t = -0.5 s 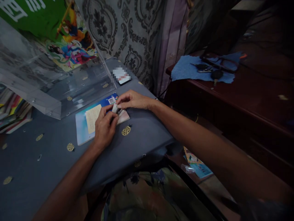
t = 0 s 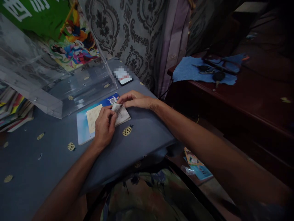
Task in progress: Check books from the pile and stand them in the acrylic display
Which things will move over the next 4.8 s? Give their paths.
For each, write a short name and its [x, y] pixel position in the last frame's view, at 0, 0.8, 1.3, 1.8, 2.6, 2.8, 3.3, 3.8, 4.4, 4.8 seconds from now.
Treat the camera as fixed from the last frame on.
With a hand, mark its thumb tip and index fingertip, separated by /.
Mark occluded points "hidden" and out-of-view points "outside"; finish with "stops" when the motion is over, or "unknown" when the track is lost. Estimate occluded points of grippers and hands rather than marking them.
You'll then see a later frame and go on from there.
left hand: [115, 113]/[116, 118] [124, 121]/[123, 116] [120, 116]/[123, 117] [120, 116]/[121, 119] [114, 113]/[116, 116] [114, 113]/[115, 115] [115, 112]/[114, 116] [113, 112]/[113, 114] [114, 114]/[115, 117] [113, 114]/[115, 116]
right hand: [122, 107]/[116, 107] [117, 108]/[118, 108] [118, 109]/[118, 108] [118, 109]/[117, 108] [121, 113]/[115, 107] [119, 112]/[118, 108] stops

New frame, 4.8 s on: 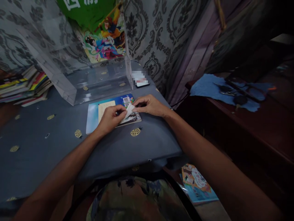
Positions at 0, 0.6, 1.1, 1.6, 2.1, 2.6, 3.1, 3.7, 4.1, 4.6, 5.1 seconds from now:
left hand: [127, 112]/[128, 114] [129, 112]/[129, 115] [129, 112]/[129, 114] [127, 112]/[127, 115] [128, 113]/[129, 116] [130, 115]/[131, 117] [134, 120]/[136, 117] [133, 123]/[136, 120] [133, 123]/[134, 121] [131, 125]/[137, 120] [125, 132]/[131, 124]
right hand: [132, 112]/[131, 109] [133, 113]/[130, 108] [132, 111]/[129, 108] [133, 111]/[130, 108] [135, 118]/[130, 109] [137, 123]/[131, 107] [138, 123]/[132, 109] [144, 126]/[137, 117] [143, 126]/[138, 121] [145, 126]/[138, 119] [142, 128]/[132, 121]

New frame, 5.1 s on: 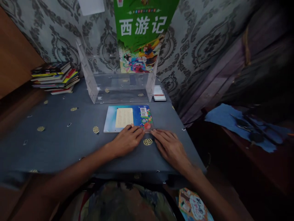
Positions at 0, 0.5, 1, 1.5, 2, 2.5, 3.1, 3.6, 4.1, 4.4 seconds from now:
blue children's book with carp cover: [129, 118] [129, 118] [128, 120] [125, 128] [126, 127] stops
left hand: [139, 139]/[145, 133] [137, 138]/[142, 134] [122, 113]/[122, 108] [117, 124]/[112, 125] [140, 114]/[144, 112] [141, 112]/[144, 111] [137, 107]/[143, 106] [140, 114]/[145, 113] [143, 129]/[146, 124] [146, 141]/[145, 124]
right hand: [155, 139]/[148, 131] [152, 141]/[148, 133] [149, 140]/[147, 132] [146, 117]/[144, 114] [145, 111]/[140, 109] [149, 108]/[145, 100] [148, 111]/[142, 110] [147, 111]/[141, 110] [144, 112]/[139, 109] [142, 113]/[139, 109]

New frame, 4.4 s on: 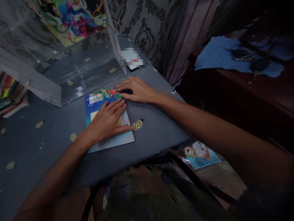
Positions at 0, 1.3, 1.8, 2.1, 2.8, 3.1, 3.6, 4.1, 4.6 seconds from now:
blue children's book with carp cover: [108, 118] [103, 123] [103, 123] [103, 123] [103, 123] [103, 123] [103, 123] [103, 125] [100, 140]
left hand: [133, 127]/[127, 106] [141, 158]/[138, 138] [139, 159]/[138, 139] [137, 158]/[138, 140] [135, 158]/[140, 144] [138, 154]/[139, 145] [132, 151]/[137, 137] [134, 158]/[135, 141] [114, 172]/[125, 164]
right hand: [119, 95]/[115, 91] [115, 96]/[113, 92] [116, 100]/[113, 94] [116, 100]/[113, 94] [116, 101]/[113, 95] [116, 101]/[113, 95] [117, 100]/[113, 92] [118, 103]/[114, 94] [125, 132]/[124, 111]

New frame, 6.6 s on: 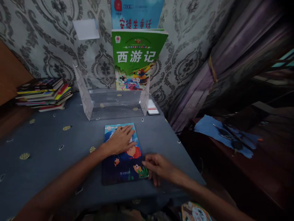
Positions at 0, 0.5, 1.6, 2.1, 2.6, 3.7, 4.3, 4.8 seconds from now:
blue children's book with carp cover: [123, 152] [123, 150] [123, 150] [123, 150] [122, 149] [121, 147] [123, 138] [126, 133]
left hand: [136, 143]/[134, 133] [137, 143]/[134, 134] [123, 140]/[121, 132] [150, 194]/[157, 169] [114, 138]/[109, 128] [109, 129]/[108, 123] [111, 131]/[110, 123] [117, 139]/[118, 131]
right hand: [139, 158]/[145, 165] [137, 129]/[132, 125] [133, 129]/[132, 123] [131, 130]/[132, 123] [127, 151]/[127, 137] [129, 159]/[140, 135] [139, 154]/[145, 159] [143, 137]/[149, 143]

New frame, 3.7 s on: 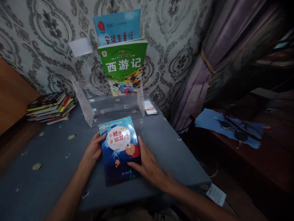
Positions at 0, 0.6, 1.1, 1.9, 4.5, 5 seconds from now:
blue children's book with carp cover: [120, 150] [121, 142] [123, 136] [124, 135] [119, 44] [119, 53]
left hand: [108, 135]/[107, 128] [109, 136]/[109, 128] [114, 142]/[117, 135] [115, 143]/[118, 134] [106, 66]/[102, 53] [107, 71]/[104, 61]
right hand: [130, 162]/[138, 136] [137, 155]/[144, 159] [138, 138]/[146, 144] [138, 142]/[140, 145] [137, 71]/[136, 70] [136, 75]/[135, 75]

